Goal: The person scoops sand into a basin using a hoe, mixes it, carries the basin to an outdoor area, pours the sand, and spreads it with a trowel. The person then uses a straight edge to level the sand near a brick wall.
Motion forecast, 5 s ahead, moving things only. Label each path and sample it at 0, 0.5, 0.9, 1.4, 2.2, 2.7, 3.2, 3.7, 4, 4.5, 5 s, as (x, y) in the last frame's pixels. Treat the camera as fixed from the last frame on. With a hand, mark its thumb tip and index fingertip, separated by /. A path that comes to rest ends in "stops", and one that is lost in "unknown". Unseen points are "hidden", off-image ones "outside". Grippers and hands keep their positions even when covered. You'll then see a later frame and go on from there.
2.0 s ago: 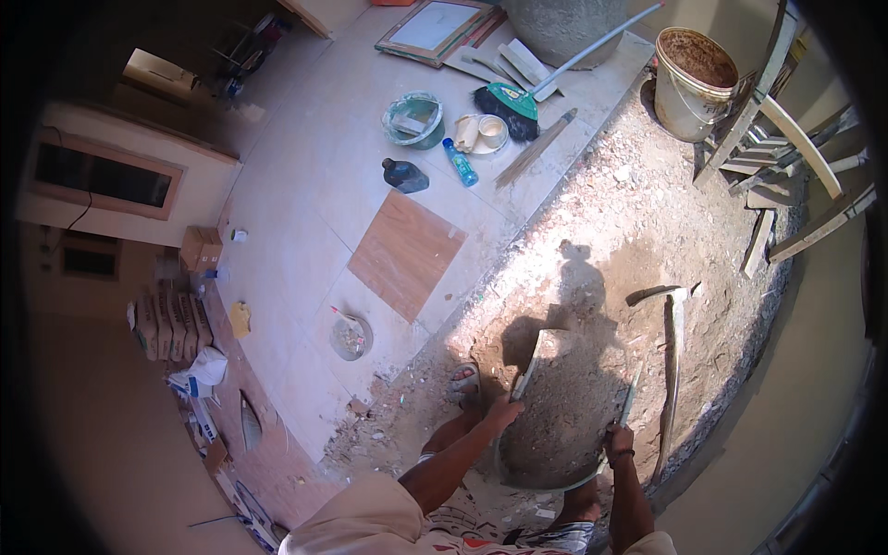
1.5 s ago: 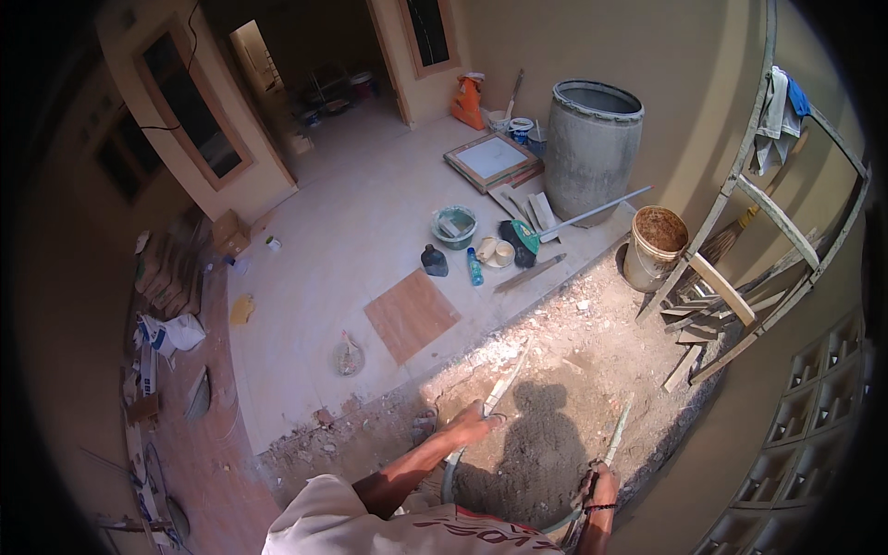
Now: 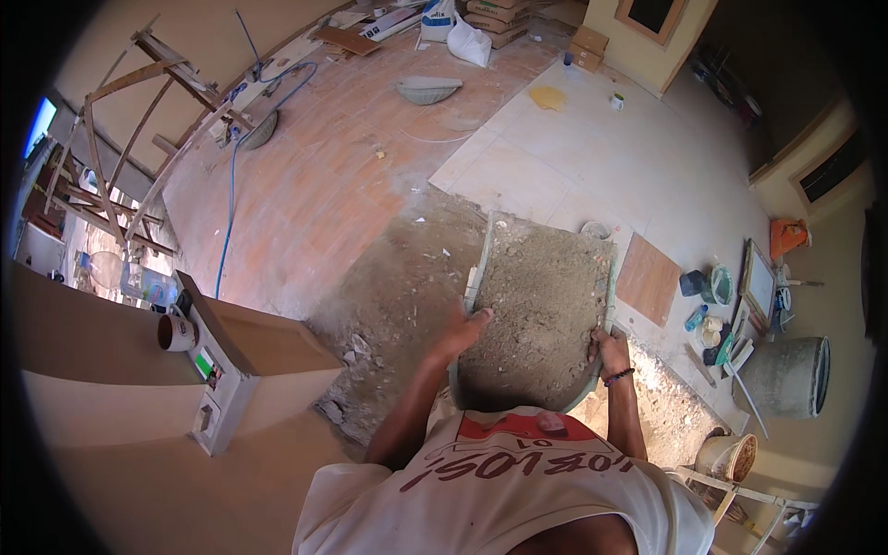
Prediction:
green plastic scoop basin: (537, 316) (430, 220) (331, 180) (249, 166) (188, 171) (145, 213) (125, 253) (110, 276) (108, 303) (107, 344) (100, 367)
left hand: (488, 310)/(471, 299) (383, 236)/(380, 243) (297, 204)/(297, 213) (222, 188)/(223, 201) (175, 190)/(178, 205) (135, 232)/(138, 246) (121, 267)/(125, 280) (105, 293)/(111, 302) (103, 319)/(109, 328) (104, 359)/(108, 364) (97, 380)/(101, 384)
right hand: (594, 331)/(592, 332) (486, 200)/(486, 201) (379, 148)/(380, 148) (283, 135)/(285, 136) (203, 140)/(203, 140) (157, 184)/(158, 184) (132, 224)/(133, 224) (112, 254)/(113, 255) (111, 280)/(111, 280) (109, 324)/(109, 323) (102, 348)/(102, 346)

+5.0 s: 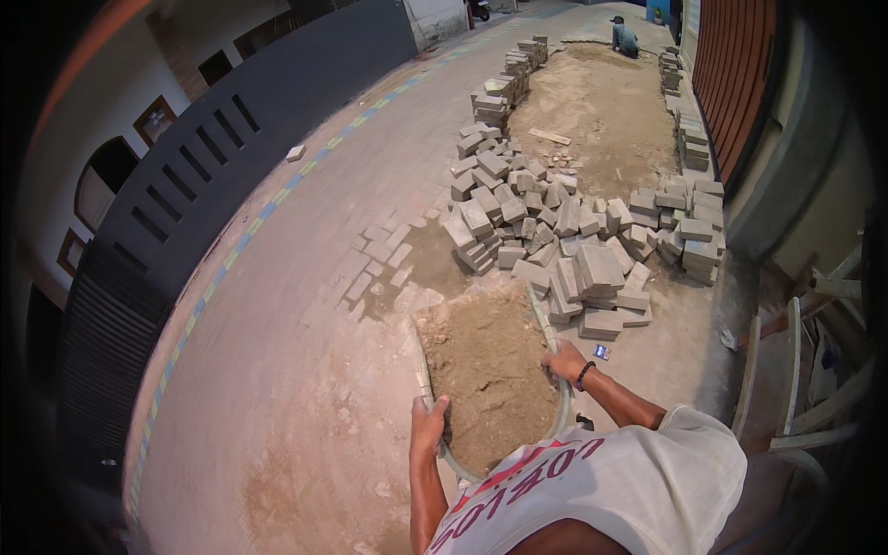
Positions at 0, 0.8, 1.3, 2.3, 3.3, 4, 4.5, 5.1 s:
green plastic scoop basin: (488, 377) (379, 221) (363, 166) (396, 94) (435, 56) (458, 40) (477, 31) (497, 26)
left hand: (446, 399)/(439, 401) (345, 224)/(343, 227) (336, 165)/(336, 168) (376, 92)/(377, 95) (420, 51)/(420, 54) (446, 36)/(447, 39) (467, 27)/(467, 29) (489, 20)/(489, 23)
right hand: (545, 365)/(548, 362) (424, 221)/(427, 221) (394, 166)/(397, 170) (414, 99)/(417, 103) (449, 63)/(451, 65) (467, 44)/(468, 44) (488, 34)/(488, 34) (504, 30)/(504, 31)

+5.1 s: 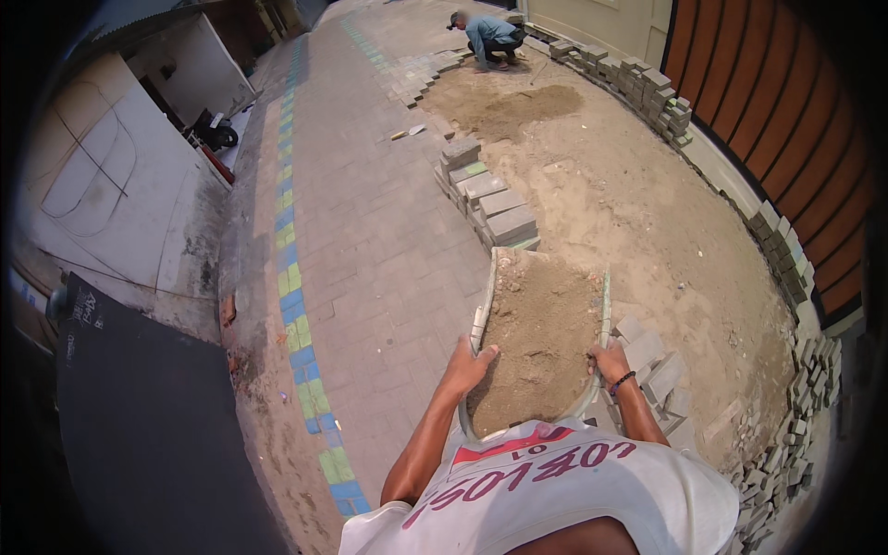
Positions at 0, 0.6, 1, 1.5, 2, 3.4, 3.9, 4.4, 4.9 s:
green plastic scoop basin: (538, 343) (534, 251) (553, 222) (530, 183) (491, 147) (593, 169) (611, 173) (627, 173) (660, 185)
left hand: (493, 351)/(478, 343) (499, 238)/(483, 238) (519, 201)/(506, 200) (496, 162)/(493, 165) (457, 139)/(454, 144) (572, 155)/(558, 160) (592, 156)/(577, 159) (609, 157)/(595, 159) (642, 162)/(636, 163)
right hand: (590, 351)/(591, 351) (585, 269)/(584, 269) (597, 242)/(597, 242) (572, 199)/(572, 201) (531, 161)/(535, 167) (623, 186)/(623, 186) (637, 194)/(637, 194) (652, 198)/(653, 199) (678, 215)/(679, 218)

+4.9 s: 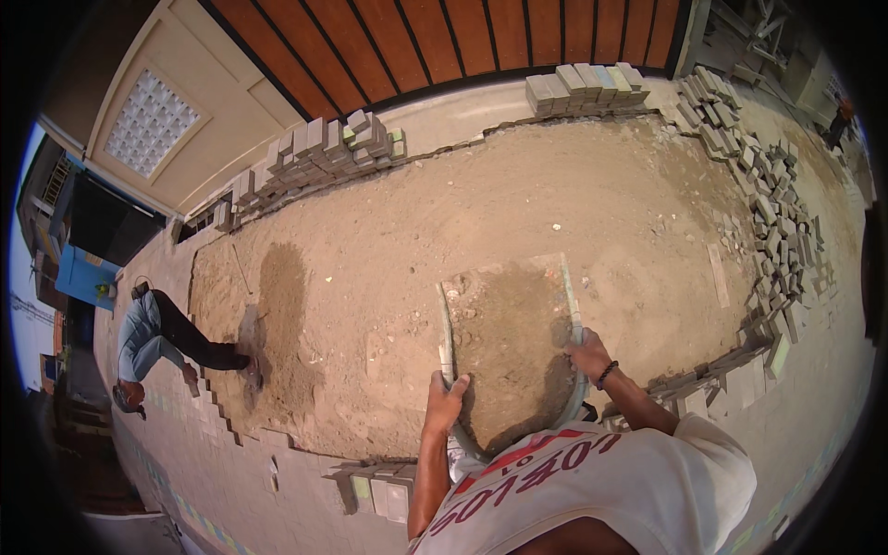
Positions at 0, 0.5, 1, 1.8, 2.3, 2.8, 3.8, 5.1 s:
green plastic scoop basin: (511, 354) (556, 294) (587, 252) (647, 166) (671, 147) (665, 151) (711, 158) (542, 212)
left hand: (465, 378)/(456, 380) (514, 273)/(502, 266) (563, 218)/(551, 210) (623, 141)/(611, 143) (653, 126)/(640, 129) (639, 141)/(627, 128) (675, 157)/(676, 156) (517, 214)/(520, 221)
right hand: (567, 346)/(570, 342) (600, 325)/(602, 324) (621, 294)/(621, 294) (681, 197)/(681, 197) (706, 169)/(706, 168) (695, 158)/(691, 149) (728, 142)/(731, 145) (718, 232)/(716, 234)

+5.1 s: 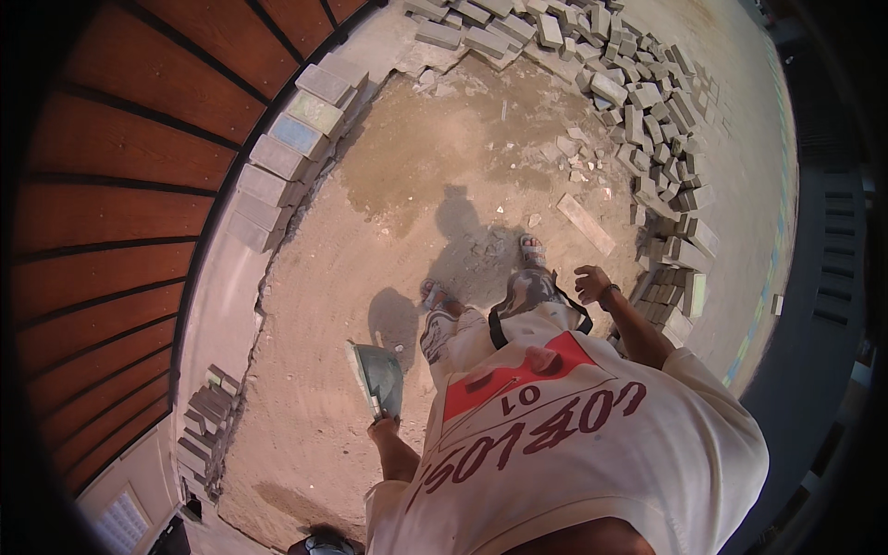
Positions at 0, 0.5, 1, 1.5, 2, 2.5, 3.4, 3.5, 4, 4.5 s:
green plastic scoop basin: (376, 380) (421, 338) (459, 364) (472, 362) (447, 356) (420, 333) (373, 347) (366, 351) (374, 347) (386, 336)
left hand: (366, 418)/(373, 415) (428, 395)/(438, 391) (470, 410)/(485, 407) (480, 398)/(489, 394) (449, 408)/(463, 398) (427, 387)/(442, 387) (382, 402)/(381, 397) (379, 402)/(378, 398) (406, 386)/(407, 385) (359, 351)/(360, 371)
right hand: (572, 283)/(569, 275) (671, 244)/(665, 242) (637, 230)/(630, 224) (655, 237)/(648, 235) (623, 246)/(616, 242) (612, 187)/(606, 182) (593, 254)/(592, 251) (589, 252)/(589, 248) (586, 240)/(597, 219) (584, 219)/(585, 213)

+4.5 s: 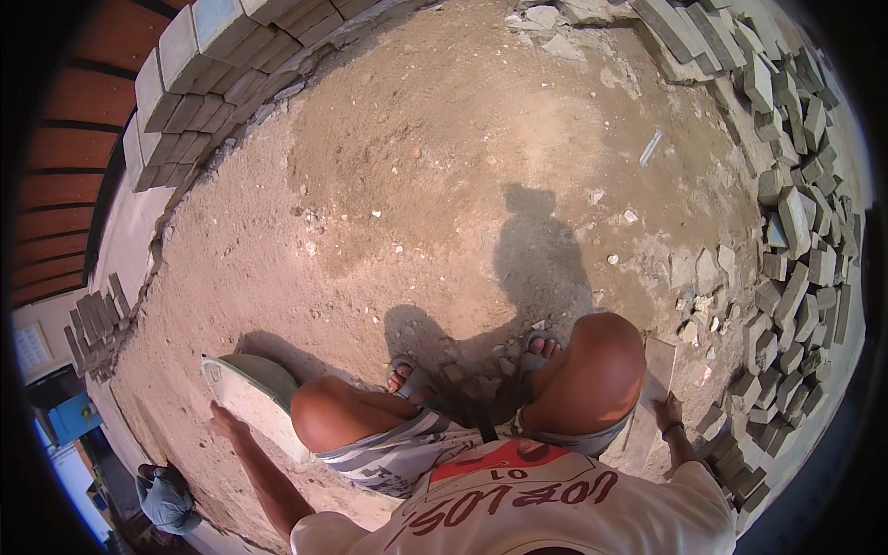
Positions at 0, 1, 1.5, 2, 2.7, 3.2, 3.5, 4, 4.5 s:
long flat straight-edge strip: (649, 402) (599, 173) (470, 115) (392, 125) (326, 176) (430, 122) (345, 156) (337, 188) (300, 270)
left hand: (215, 392)/(213, 410) (446, 443)/(474, 397) (434, 373)/(437, 321) (476, 363)/(483, 317) (412, 369)/(413, 333) (384, 399)/(384, 353) (407, 384)/(407, 340) (376, 374)/(370, 338) (379, 376)/(380, 324)
right hand: (655, 402)/(662, 391) (602, 198)/(606, 177) (472, 132)/(472, 117) (412, 142)/(406, 120) (335, 190)/(333, 166) (420, 140)/(423, 124) (353, 169)/(349, 150) (343, 221)/(342, 196) (344, 271)/(334, 255)

